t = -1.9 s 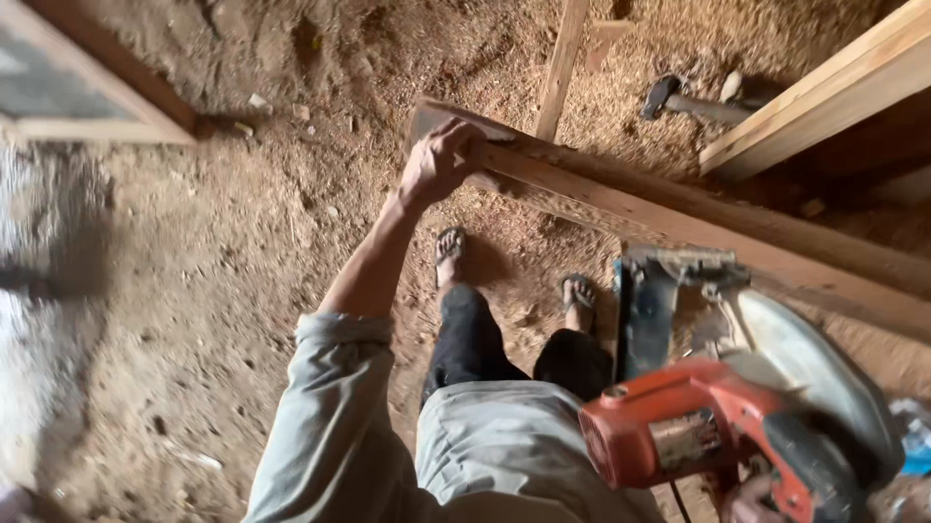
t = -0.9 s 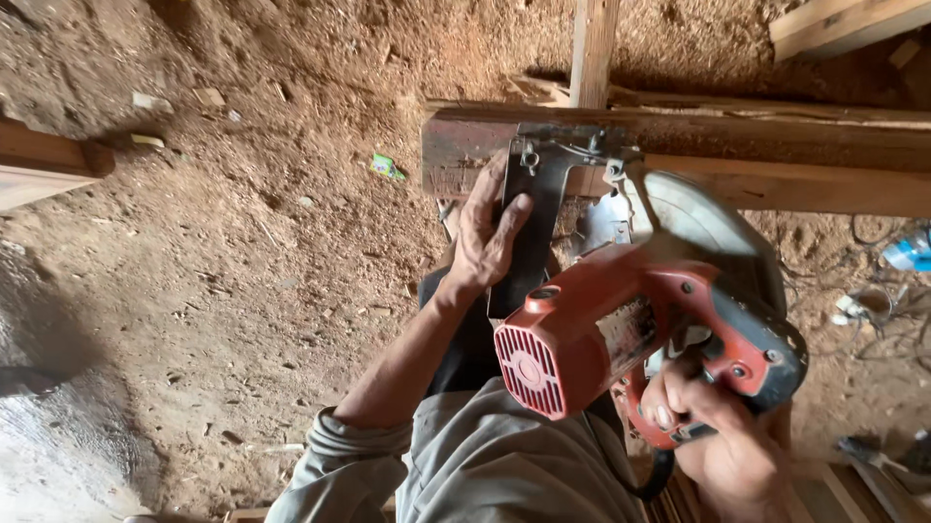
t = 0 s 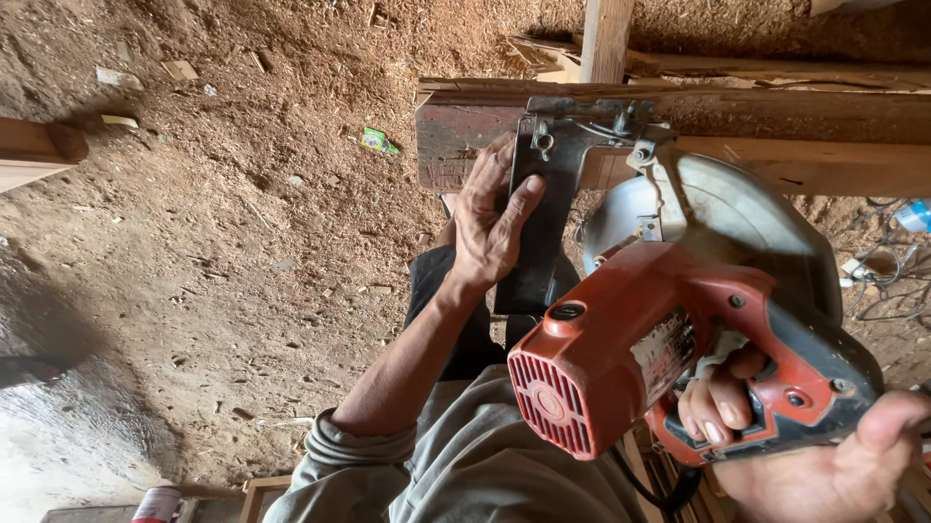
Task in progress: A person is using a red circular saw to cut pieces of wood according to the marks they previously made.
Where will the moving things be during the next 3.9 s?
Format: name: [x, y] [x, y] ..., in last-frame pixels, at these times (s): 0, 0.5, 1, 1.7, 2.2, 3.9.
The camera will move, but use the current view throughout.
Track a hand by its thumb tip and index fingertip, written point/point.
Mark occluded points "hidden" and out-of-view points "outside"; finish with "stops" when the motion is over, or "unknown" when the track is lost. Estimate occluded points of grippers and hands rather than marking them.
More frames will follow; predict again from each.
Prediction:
red circular saw: [669, 308] [677, 300] [678, 297] [678, 292] [678, 290] [685, 280]
left hand: [537, 189]/[534, 148] [538, 190]/[532, 144] [538, 188]/[531, 144] [539, 184]/[538, 145] [539, 182]/[537, 144] [543, 169]/[542, 145]
right hand: [914, 404]/[728, 369] [926, 404]/[744, 388] [929, 402]/[744, 371] outside/[745, 372] outside/[747, 371] outside/[762, 367]

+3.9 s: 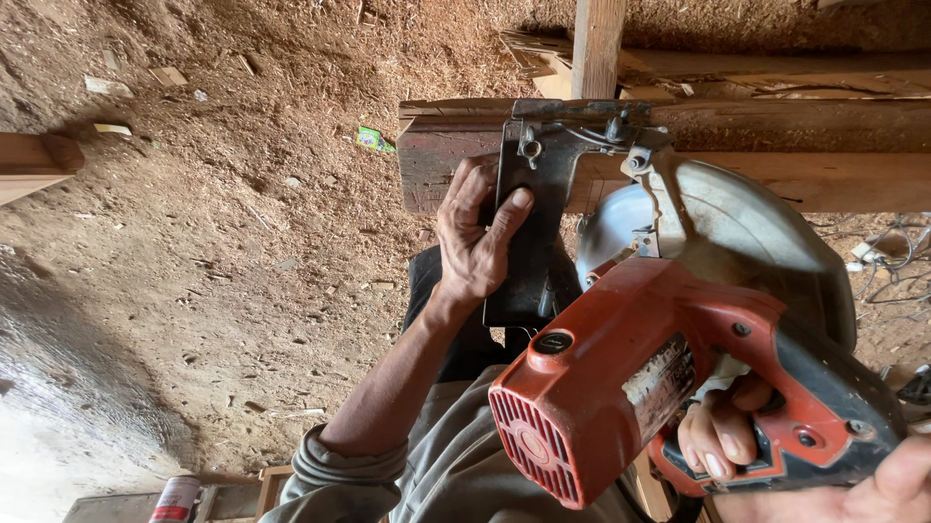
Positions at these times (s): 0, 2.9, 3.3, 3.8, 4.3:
red circular saw: [666, 323] [681, 314] [682, 308] [688, 303] [684, 286]
left hand: [524, 202]/[524, 175] [531, 208]/[530, 200] [525, 206]/[515, 225] [524, 194]/[505, 227] [522, 192]/[500, 227]
right hand: [922, 454]/[744, 411] outside/[897, 465] [880, 364]/[765, 408] [815, 355]/[771, 432] outside/[767, 293]

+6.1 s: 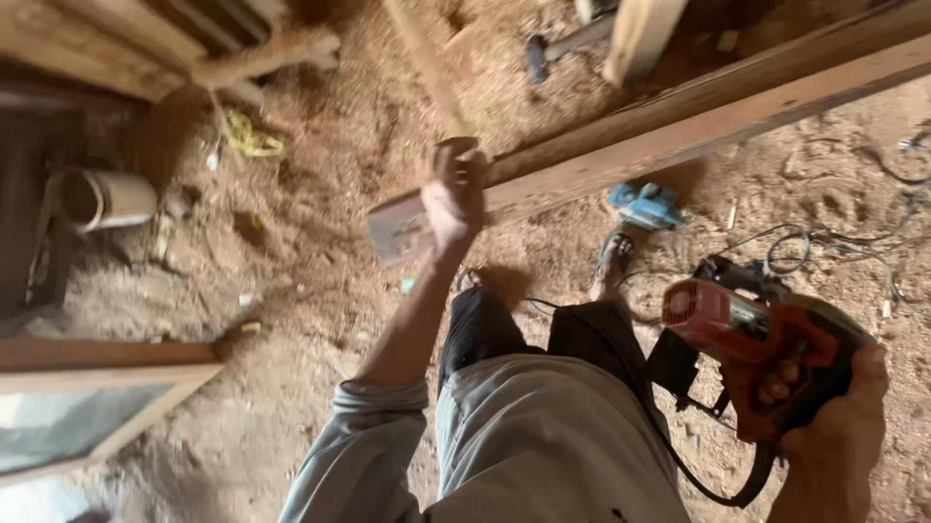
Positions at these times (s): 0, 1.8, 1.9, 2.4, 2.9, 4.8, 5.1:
red circular saw: [756, 341] outside outside outside [907, 330] [882, 299] [713, 289]
long reddish wooden plank: [691, 135] outside outside [861, 65] [835, 55] [673, 146] [620, 157]
right hand: [878, 354]/[810, 345] outside outside outside outside outside/[927, 295] [832, 312]/[784, 327]

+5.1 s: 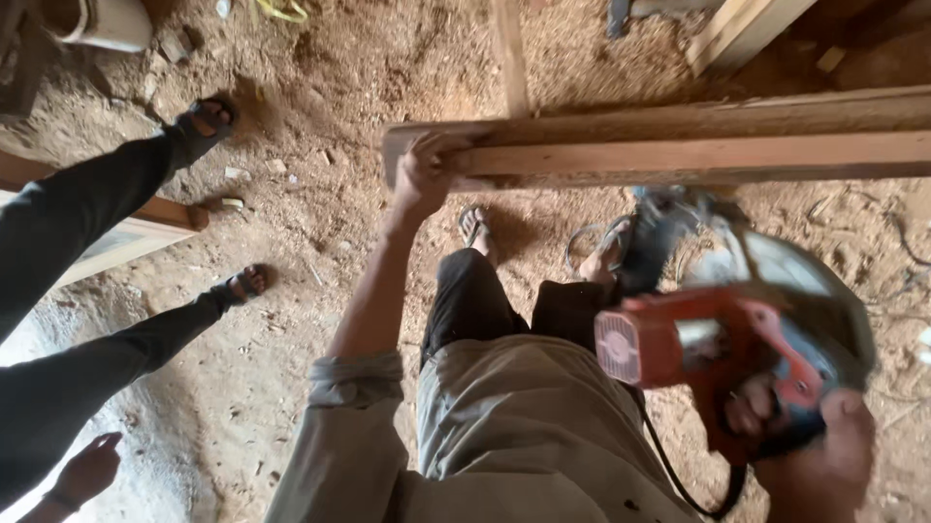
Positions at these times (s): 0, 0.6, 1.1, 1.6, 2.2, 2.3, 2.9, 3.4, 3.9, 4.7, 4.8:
red circular saw: [727, 331] [518, 252] [497, 223] [489, 219] [491, 214] stops
long reddish wooden plank: [684, 155] [602, 132] stops
left hand: [461, 156]/[467, 152] [454, 204]/[448, 161] [435, 170]/[447, 157] [430, 171]/[439, 149] [431, 165]/[442, 148] [431, 165]/[442, 147] [433, 164]/[443, 149] [433, 163]/[443, 147] [433, 162]/[443, 148] [430, 157]/[442, 161] [430, 156]/[442, 162]
right hand: [844, 399]/[783, 391] [606, 268]/[548, 280] [584, 219]/[524, 233] [578, 217]/[522, 250] [587, 214]/[530, 246] [588, 216]/[532, 242] [591, 217]/[539, 231] [589, 207]/[533, 223] [587, 209]/[537, 227] [593, 209]/[535, 235] [593, 213]/[542, 226]

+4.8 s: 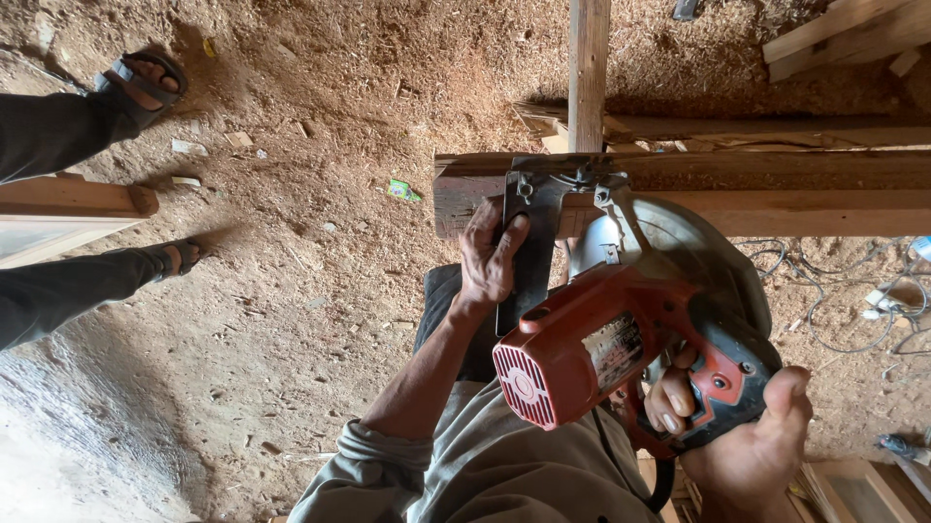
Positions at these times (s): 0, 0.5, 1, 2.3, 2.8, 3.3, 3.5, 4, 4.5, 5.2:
red circular saw: [623, 320] [623, 317] [624, 314] [633, 302] [635, 296] [637, 282] [641, 272] [642, 269] [643, 271] [653, 335]
long reddish wooden plank: [742, 214] [742, 214] [742, 214] [742, 214] [742, 214] [742, 214] [742, 214] [812, 218] [842, 233] [867, 281]
left hand: [521, 225]/[526, 222] [523, 238]/[526, 206] [522, 232]/[525, 208] [523, 219]/[517, 232] [522, 216]/[507, 238] [523, 203]/[501, 237] [524, 200]/[501, 236] [530, 231]/[511, 241] [521, 208]/[503, 238] [536, 225]/[514, 205]
right hand: [797, 384]/[697, 357] [798, 379]/[692, 361] [800, 374]/[682, 362] [826, 356]/[701, 346] [830, 349]/[703, 333] [832, 335]/[697, 324] [849, 325]/[697, 317] [848, 320]/[702, 308] [849, 290]/[715, 301] [853, 335]/[730, 340]

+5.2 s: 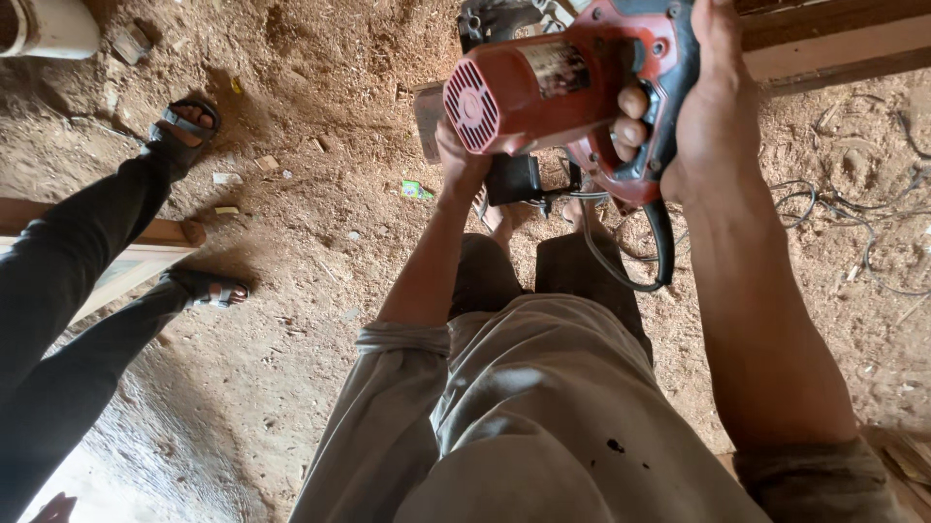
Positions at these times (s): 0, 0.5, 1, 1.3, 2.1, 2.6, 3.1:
red circular saw: [570, 87] [575, 122] [562, 138] [550, 141] [533, 147] [570, 233] [689, 346]
long reddish wooden plank: [800, 55] [784, 96] [741, 125] hidden hidden [730, 169] hidden
left hand: [499, 111]/[479, 102] [446, 101]/[474, 100] [475, 128]/[465, 119] [471, 119]/[478, 112] [461, 117]/[479, 102] [456, 120]/[473, 127] [494, 268]/[496, 281]
right hand: outside/[637, 71] [703, 53]/[647, 99] [659, 97]/[638, 124] [636, 110]/[631, 128] [622, 121]/[622, 136] [700, 194]/[624, 241] [755, 336]/[720, 362]

